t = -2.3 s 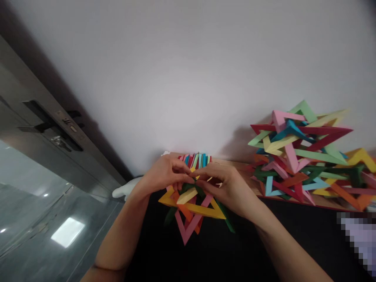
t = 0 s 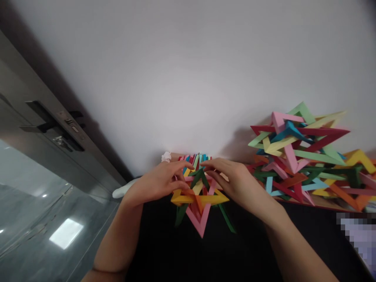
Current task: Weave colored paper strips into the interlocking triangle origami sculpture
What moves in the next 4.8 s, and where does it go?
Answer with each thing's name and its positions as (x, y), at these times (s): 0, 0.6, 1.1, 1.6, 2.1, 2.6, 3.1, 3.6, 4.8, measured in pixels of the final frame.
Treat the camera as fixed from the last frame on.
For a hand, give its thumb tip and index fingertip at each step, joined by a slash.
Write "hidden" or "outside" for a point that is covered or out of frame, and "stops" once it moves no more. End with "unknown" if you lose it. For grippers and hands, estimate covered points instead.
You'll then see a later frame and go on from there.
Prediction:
multicolored interlocking triangle origami sculpture: (199, 200) (194, 196) (198, 200) (199, 205) (204, 204) (204, 203) (205, 204) (195, 206) (187, 204)
left hand: (191, 187)/(198, 172) (190, 186)/(194, 180) (202, 196)/(200, 185) (197, 187)/(192, 185) (204, 205)/(207, 192) (206, 215)/(206, 206) (205, 212)/(201, 204) (202, 198)/(197, 178) (187, 193)/(194, 179)
right hand: (208, 172)/(197, 169) (200, 196)/(199, 192) (204, 187)/(203, 190) (211, 174)/(206, 176) (222, 186)/(211, 180) (213, 175)/(208, 171) (207, 187)/(206, 187) (198, 189)/(194, 184) (199, 188)/(193, 188)

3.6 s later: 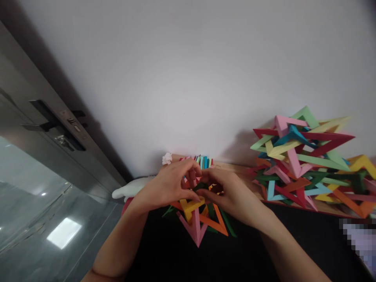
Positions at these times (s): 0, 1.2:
multicolored interlocking triangle origami sculpture: (197, 209) (189, 207)
left hand: (204, 201)/(199, 180) (189, 196)/(196, 181)

